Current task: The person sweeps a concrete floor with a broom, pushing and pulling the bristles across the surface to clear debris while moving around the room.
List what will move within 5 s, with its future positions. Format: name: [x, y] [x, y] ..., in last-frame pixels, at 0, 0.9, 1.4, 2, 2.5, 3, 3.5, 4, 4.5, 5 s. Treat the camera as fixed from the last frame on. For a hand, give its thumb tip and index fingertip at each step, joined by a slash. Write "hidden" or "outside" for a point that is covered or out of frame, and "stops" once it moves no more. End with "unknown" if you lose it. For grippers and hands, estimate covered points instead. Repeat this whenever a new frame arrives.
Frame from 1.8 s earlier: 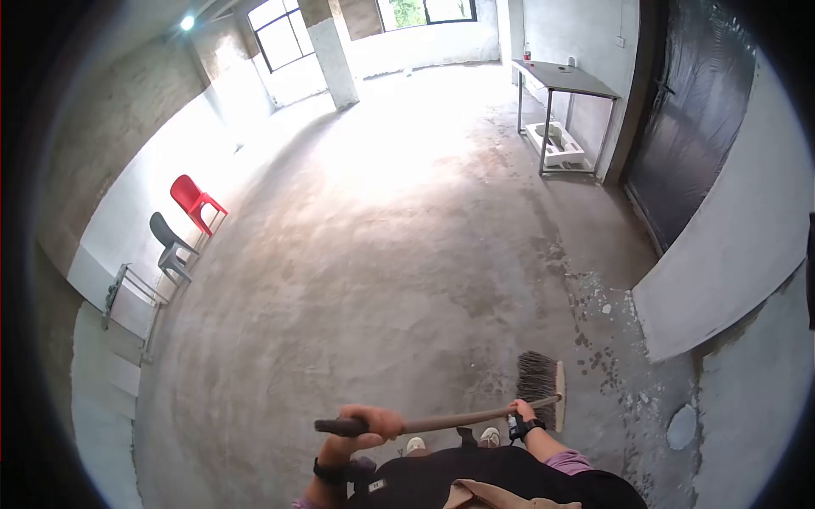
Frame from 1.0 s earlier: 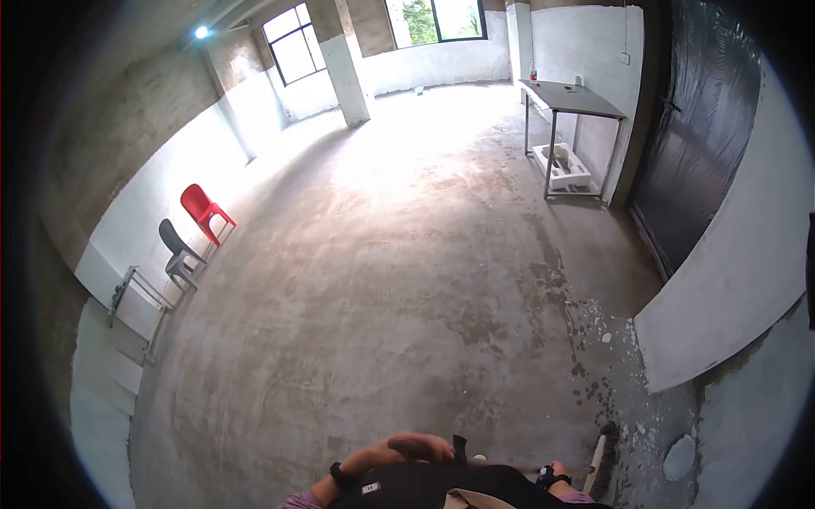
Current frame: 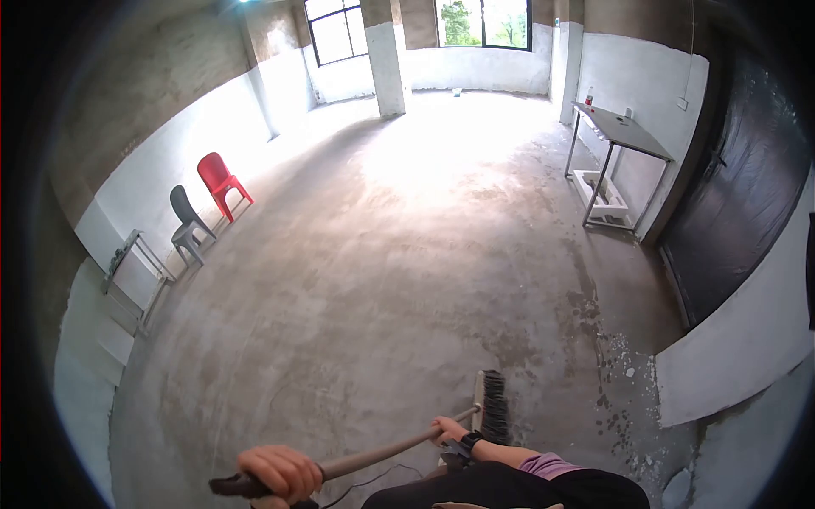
wooden-handled broom with gray string head: [401, 445] [560, 401] [594, 414] [539, 360] [418, 329] [447, 310] [535, 307] [583, 331] [561, 302] [468, 251]
left hand: outside/[284, 498] [517, 378]/[513, 386] [570, 375]/[574, 376] [489, 303]/[486, 306] [355, 252]/[344, 258] [438, 229]/[416, 241] [508, 232]/[504, 241] [553, 263]/[555, 263] [538, 233]/[538, 233] [425, 161]/[417, 178]
right hand: [427, 422]/[427, 426] [564, 404]/[561, 408] [599, 427]/[597, 428] [550, 382]/[545, 386] [435, 357]/[435, 357] [454, 333]/[456, 335] [539, 334]/[541, 334] [587, 360]/[586, 364] [568, 337]/[567, 339] [485, 295]/[486, 297]

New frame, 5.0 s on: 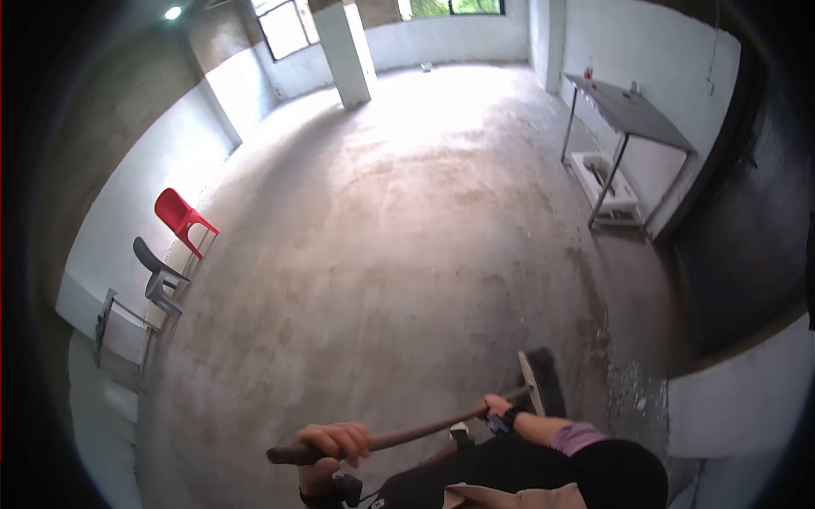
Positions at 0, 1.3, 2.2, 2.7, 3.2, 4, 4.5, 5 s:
wooden-handled broom with gray string head: [448, 422] [522, 365] [553, 338] [447, 303] [466, 303] [562, 286] [465, 278] [414, 273]
left hand: [333, 464]/[332, 461] [450, 365]/[440, 369] [514, 293]/[519, 295] [352, 208]/[352, 216] [369, 245]/[368, 247] [491, 265]/[494, 263] [372, 254]/[372, 249] [312, 239]/[310, 238]
right hand: [480, 404]/[480, 409] [530, 361]/[525, 362] [562, 354]/[555, 356] [475, 333]/[470, 333] [487, 326]/[483, 327] [578, 300]/[576, 300] [490, 299]/[486, 299] [444, 297]/[439, 296]

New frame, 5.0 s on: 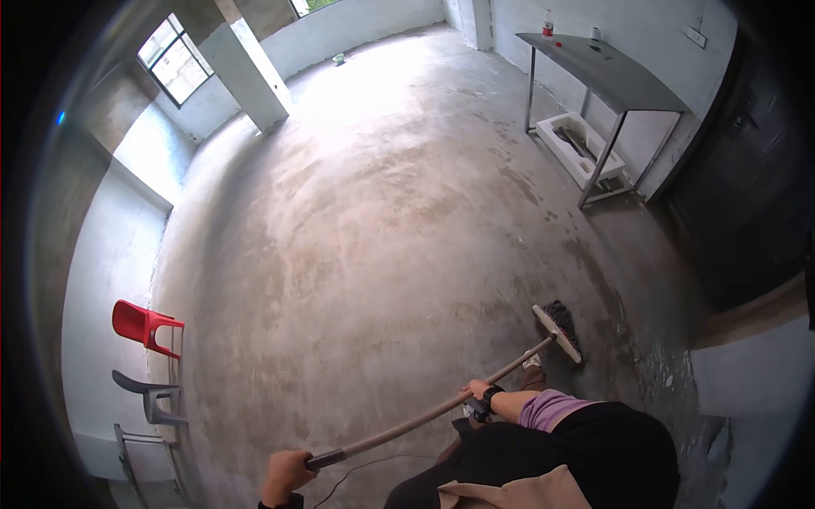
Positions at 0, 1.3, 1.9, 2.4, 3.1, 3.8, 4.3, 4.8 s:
wooden-handled broom with gray string head: [439, 410] [556, 325] [416, 360] [445, 324] [544, 245] [431, 280] [368, 297] [453, 245]
left hand: [317, 470]/[312, 465] [473, 383]/[468, 373] [297, 417]/[290, 407] [344, 379]/[333, 367] [475, 261]/[469, 253] [320, 294]/[316, 282] [257, 315]/[252, 303] [362, 252]/[356, 243]
right hand: [468, 388]/[462, 387] [564, 313]/[562, 316] [448, 346]/[448, 348] [471, 314]/[468, 319] [561, 247]/[560, 247] [460, 282]/[460, 282] [406, 295]/[405, 297] [470, 255]/[468, 258]

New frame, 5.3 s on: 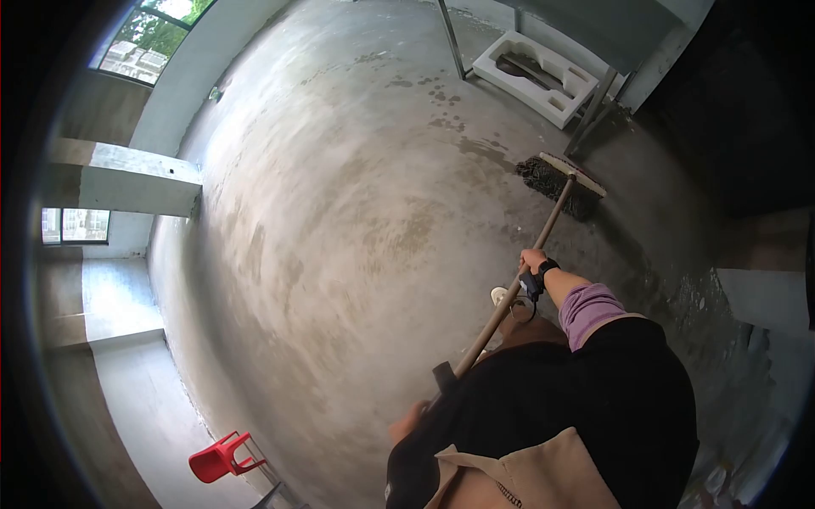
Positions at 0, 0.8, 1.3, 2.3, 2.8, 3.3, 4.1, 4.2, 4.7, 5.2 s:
wooden-handled broom with gray string head: [512, 293] [368, 376] [373, 360] [407, 210] [334, 270] [290, 304] [384, 196] [386, 180] [368, 186] [316, 199]
left hand: [432, 415]/[424, 404] [294, 457]/[285, 444] [298, 446]/[290, 436] [346, 285]/[344, 273] [275, 336]/[272, 325] [231, 368]/[230, 357] [312, 274]/[314, 273] [318, 249]/[320, 248] [302, 255]/[302, 254] [259, 256]/[268, 239]
right hand: [520, 257]/[521, 258] [412, 337]/[408, 337] [405, 320]/[405, 324] [415, 209]/[415, 217] [358, 258]/[366, 267] [314, 309]/[316, 305] [401, 207]/[401, 208] [409, 186]/[408, 187] [395, 195]/[393, 196] [344, 209]/[340, 203]

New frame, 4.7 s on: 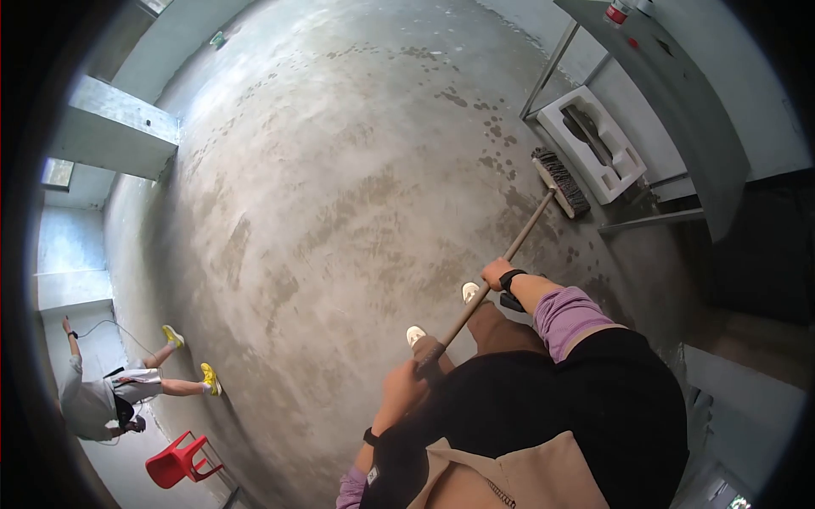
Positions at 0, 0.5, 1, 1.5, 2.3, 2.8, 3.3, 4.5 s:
wooden-handled broom with gray string head: [489, 284] [450, 307] [584, 294] [678, 282] [570, 306] [457, 441] [472, 374] [420, 214]
left hand: [423, 377]/[417, 370] [388, 398]/[388, 365] [559, 392]/[586, 328] [605, 280]/[626, 260] [537, 290]/[544, 290] [437, 411]/[443, 403] [443, 358]/[451, 352] [425, 212]/[431, 211]
right hand: [496, 285]/[490, 282] [457, 306]/[451, 295] [566, 313]/[580, 304] [680, 332]/[691, 339] [581, 425]/[586, 429] outside outside [318, 312]/[311, 319]

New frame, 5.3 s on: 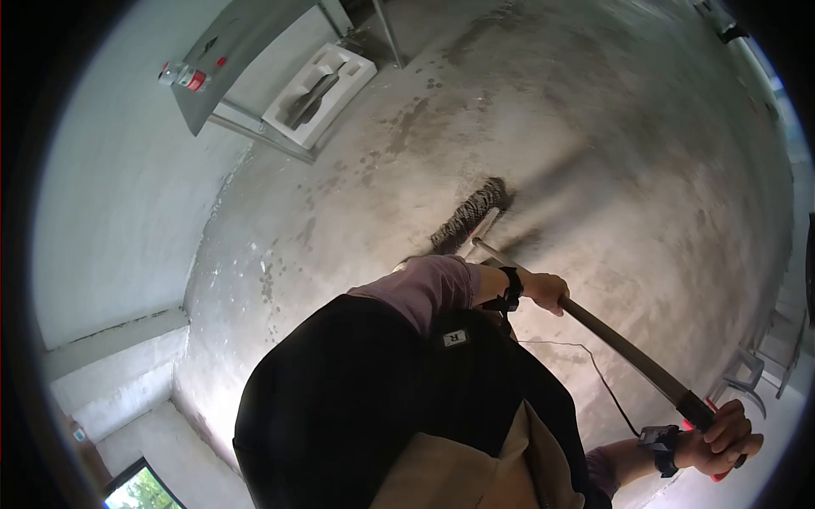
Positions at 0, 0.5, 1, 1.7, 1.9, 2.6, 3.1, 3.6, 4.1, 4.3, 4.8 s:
wooden-handled broom with gray string head: [576, 312] [361, 242] [297, 245] [426, 380] [441, 414] [305, 324] [236, 300] [273, 365] [301, 426] [283, 410] [216, 300]
left hand: [557, 313]/[555, 305] [383, 251]/[382, 244] [305, 246]/[305, 241] [437, 355]/[434, 348] [453, 391]/[454, 382] [322, 317]/[326, 310] [250, 291]/[253, 286] [291, 346]/[294, 341] [317, 406]/[322, 400] [297, 391]/[302, 386] [233, 293]/[238, 289]
right hand: [738, 451]/[729, 447] [476, 333]/[494, 337] [345, 297]/[354, 292] outside outside [369, 440]/[370, 439] [265, 368]/[262, 364] [303, 477]/[304, 474] outside outside [218, 385]/[222, 381]

